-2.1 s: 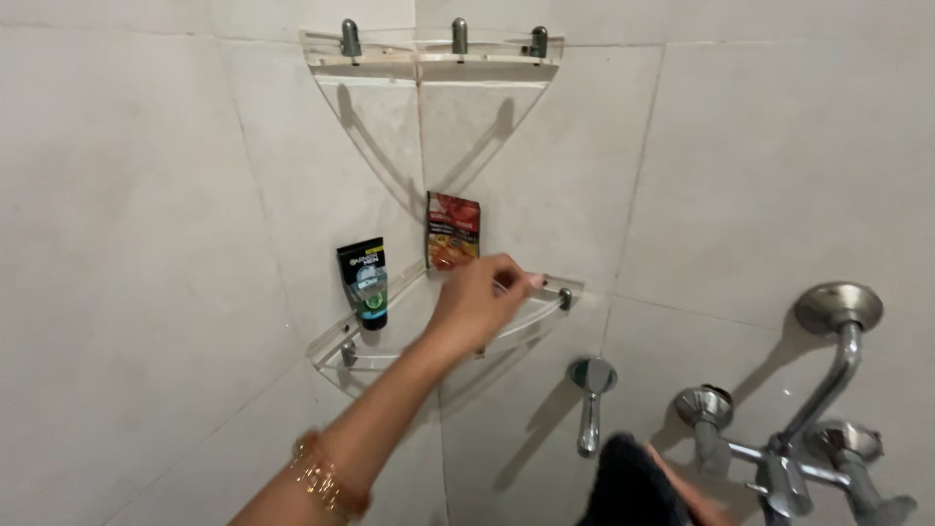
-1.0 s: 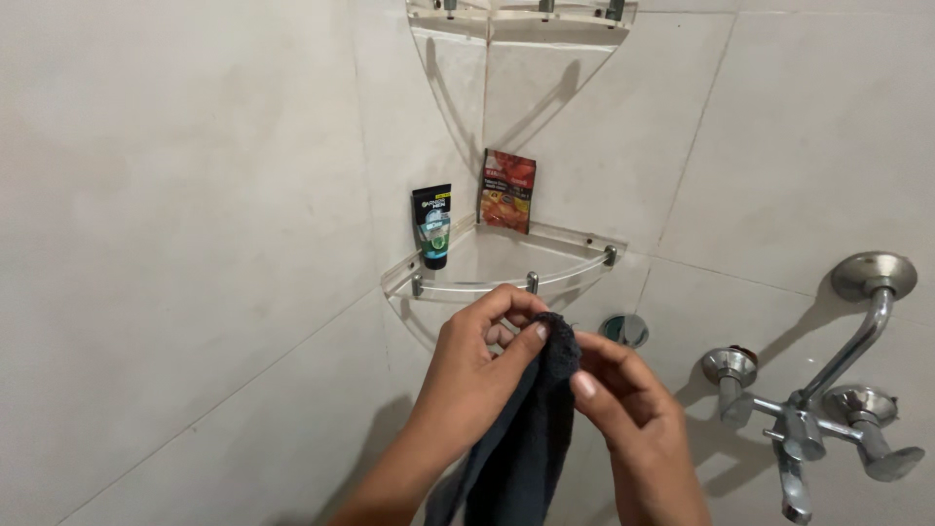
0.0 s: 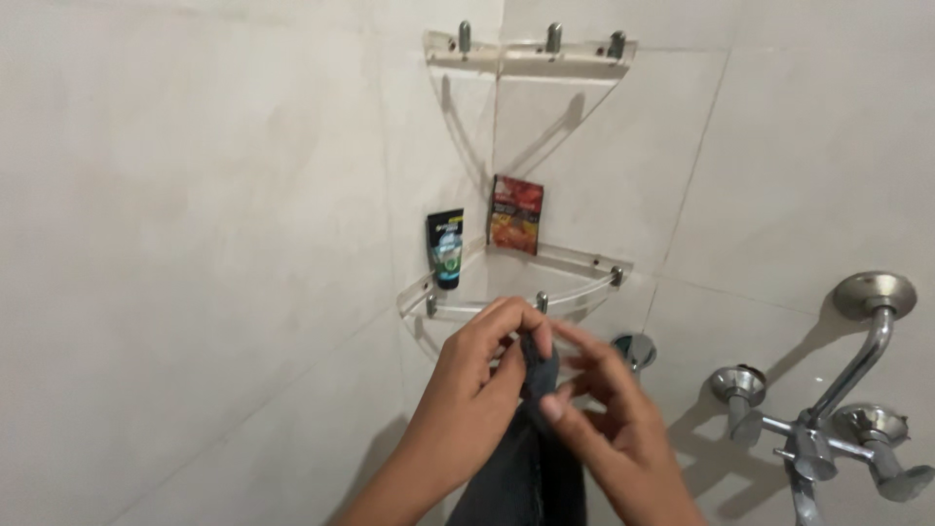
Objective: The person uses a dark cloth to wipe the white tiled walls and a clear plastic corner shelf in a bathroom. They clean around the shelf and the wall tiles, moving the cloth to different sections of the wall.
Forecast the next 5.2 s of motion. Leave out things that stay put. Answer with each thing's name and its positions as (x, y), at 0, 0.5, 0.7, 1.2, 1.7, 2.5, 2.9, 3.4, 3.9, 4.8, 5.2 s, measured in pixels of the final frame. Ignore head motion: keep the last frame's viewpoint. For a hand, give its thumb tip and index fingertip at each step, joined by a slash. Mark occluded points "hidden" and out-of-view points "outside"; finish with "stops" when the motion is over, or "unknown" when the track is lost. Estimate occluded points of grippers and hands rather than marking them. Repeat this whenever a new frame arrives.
dark blue-grey cloth: (526, 460) (628, 264) (683, 182) (676, 117) (624, 123) (606, 105) (614, 108) (605, 122) (594, 118) (549, 128) (550, 134)
left hand: (524, 346)/(537, 351) (551, 152)/(567, 143) (564, 7)/outside outside outside outside outside outside outside outside outside
right hand: (549, 402)/(553, 347) (621, 218)/(603, 202) (648, 44)/(647, 28) outside outside outside outside outside outside outside outside

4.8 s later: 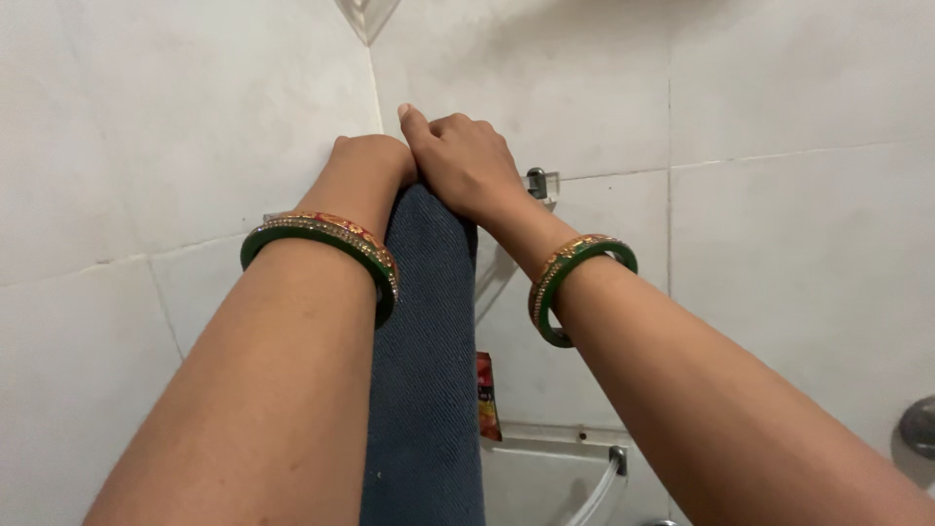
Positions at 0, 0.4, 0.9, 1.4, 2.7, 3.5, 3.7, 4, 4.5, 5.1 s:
dark blue-grey cloth: (424, 365) (427, 378) (411, 385) (417, 384) (448, 366) (413, 356) (412, 351) (407, 356) (442, 383) (464, 370)
left hand: (404, 178)/(402, 175) (418, 150)/(415, 144) (508, 90)/(507, 105) (525, 56)/(509, 63) (522, 141)/(507, 137) (389, 181)/(389, 165) (400, 194)/(398, 179) (434, 201)/(416, 206) (446, 190)/(443, 221) (436, 191)/(405, 206)
right hand: (408, 106)/(426, 171) (425, 100)/(435, 131) (482, 68)/(530, 35) (508, 74)/(538, 51) (510, 81)/(517, 102) (472, 131)/(465, 163) (472, 136)/(462, 173) (481, 127)/(465, 167) (474, 117)/(465, 151) (487, 132)/(469, 170)

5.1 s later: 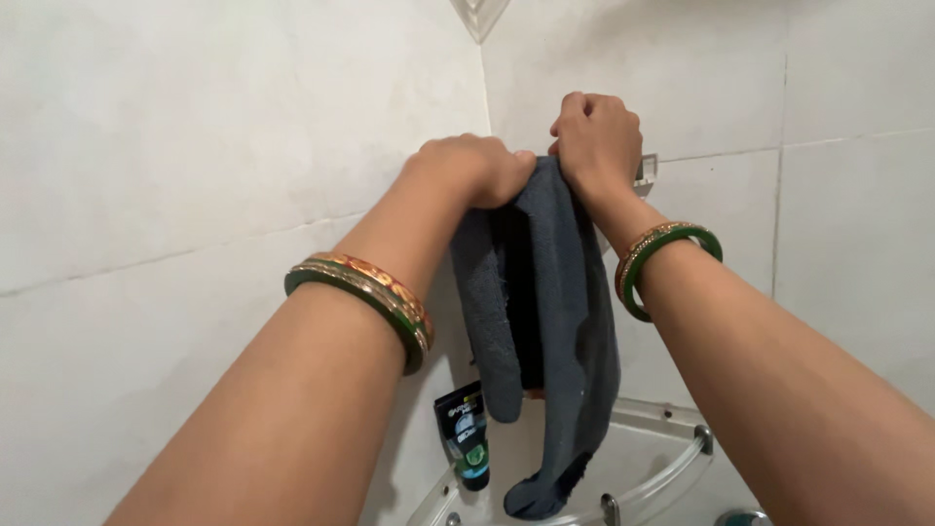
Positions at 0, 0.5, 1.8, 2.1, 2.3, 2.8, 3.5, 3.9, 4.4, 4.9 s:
dark blue-grey cloth: (544, 321) (519, 341) (491, 344) (505, 351) (518, 345) (515, 358) (485, 333) (520, 360) (489, 411) (419, 409)
left hand: (525, 153)/(495, 171) (518, 161)/(507, 162) (533, 152)/(538, 160) (534, 133)/(535, 146) (522, 139)/(507, 157) (501, 163)/(490, 171) (515, 172)/(498, 186) (514, 144)/(503, 165) (475, 174)/(431, 123) (258, 216)/(214, 83)
right hand: (575, 97)/(557, 135) (554, 98)/(535, 142) (552, 90)/(542, 122) (558, 85)/(541, 111) (562, 75)/(538, 120) (548, 91)/(542, 129) (557, 66)/(527, 139) (550, 63)/(526, 130) (446, 69)/(466, 97) (325, 151)/(390, 174)

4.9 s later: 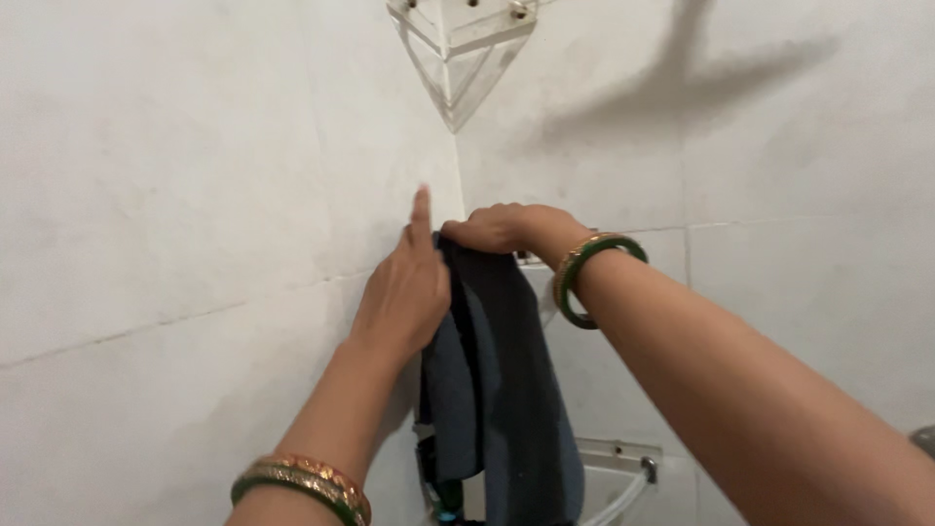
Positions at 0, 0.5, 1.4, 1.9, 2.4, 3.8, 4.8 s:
dark blue-grey cloth: (500, 380) (539, 379) (522, 383) (539, 362) (507, 364) (526, 357) (529, 310)
left hand: (439, 263)/(415, 197) (457, 301)/(449, 253) (446, 276)/(442, 242) (473, 251)/(468, 239) (465, 264)/(450, 244) (501, 274)/(495, 262) (509, 244)/(501, 243)
right hand: (450, 226)/(473, 237) (455, 232)/(468, 238) (449, 232)/(485, 233) (485, 228)/(527, 230) (497, 230)/(527, 222) (510, 222)/(538, 226) (508, 217)/(512, 219)

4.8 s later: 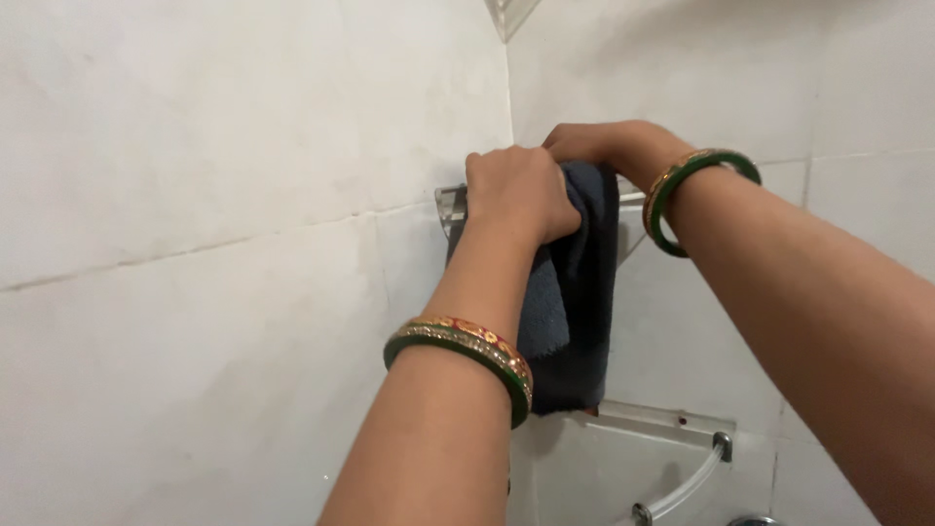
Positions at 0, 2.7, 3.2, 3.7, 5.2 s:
dark blue-grey cloth: (567, 292) (572, 328) (584, 286) (569, 304) (667, 209)
left hand: (552, 204)/(540, 203) (559, 231)/(538, 208) (554, 217)/(554, 195) (562, 219)/(545, 192) outside

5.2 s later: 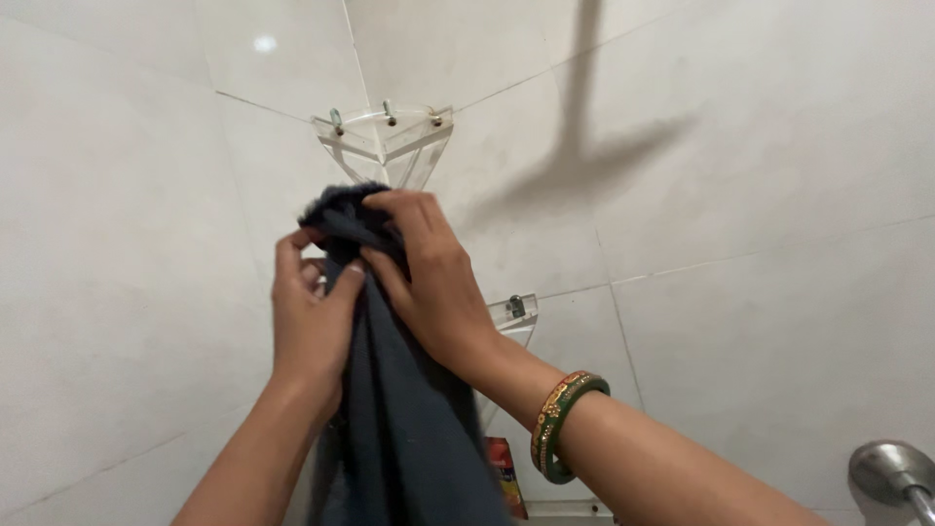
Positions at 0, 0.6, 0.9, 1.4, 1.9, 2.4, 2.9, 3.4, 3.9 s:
dark blue-grey cloth: (402, 387) (373, 372) (370, 362) (359, 366) (382, 377) (383, 374) (382, 355) (386, 363) (420, 397)
left hand: (359, 264)/(331, 227) (303, 227)/(315, 191) (273, 229)/(288, 188) (257, 231)/(270, 193) (266, 250)/(289, 241) (257, 247)/(278, 229) (247, 243)/(266, 228) (274, 260)/(289, 218) (365, 268)/(376, 240)
right hand: (373, 250)/(378, 202) (386, 276)/(410, 244) (391, 267)/(409, 235) (399, 298)/(403, 263) (452, 299)/(427, 280) (454, 296)/(405, 245) (466, 269)/(422, 214) (472, 300)/(440, 248) (449, 312)/(436, 244)

